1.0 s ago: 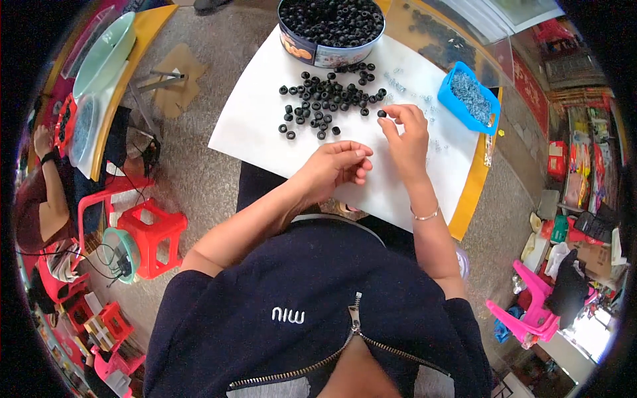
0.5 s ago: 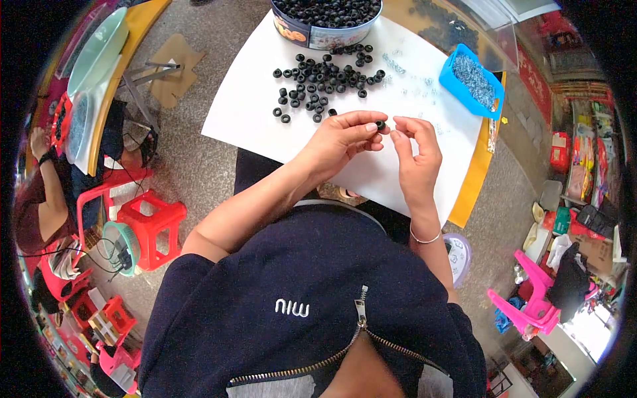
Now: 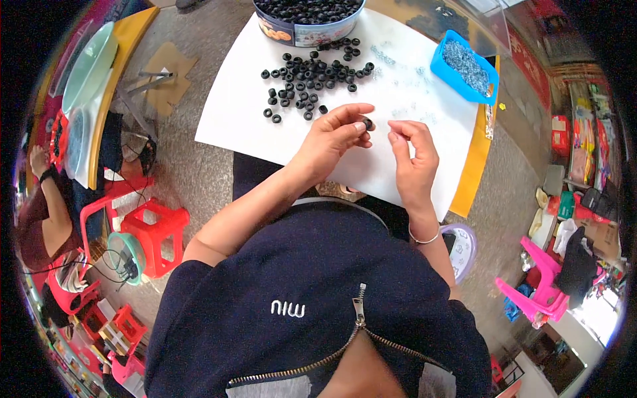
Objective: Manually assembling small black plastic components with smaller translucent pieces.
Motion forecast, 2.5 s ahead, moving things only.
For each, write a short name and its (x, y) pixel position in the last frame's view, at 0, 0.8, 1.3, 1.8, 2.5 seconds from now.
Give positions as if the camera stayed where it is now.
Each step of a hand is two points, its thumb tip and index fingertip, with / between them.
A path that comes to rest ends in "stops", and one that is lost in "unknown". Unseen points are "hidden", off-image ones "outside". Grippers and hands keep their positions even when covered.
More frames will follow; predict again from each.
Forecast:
small black plastic ring: (368, 124) (359, 127) (364, 139) stops
left hand: (362, 125)/(372, 113) (352, 124)/(360, 115) (358, 140)/(369, 127) (353, 139)/(368, 136) (356, 139)/(371, 135)
right hand: (395, 135)/(394, 126) (385, 131)/(389, 127) (366, 144)/(371, 138) (342, 83)/(333, 72) (347, 75)/(344, 67)

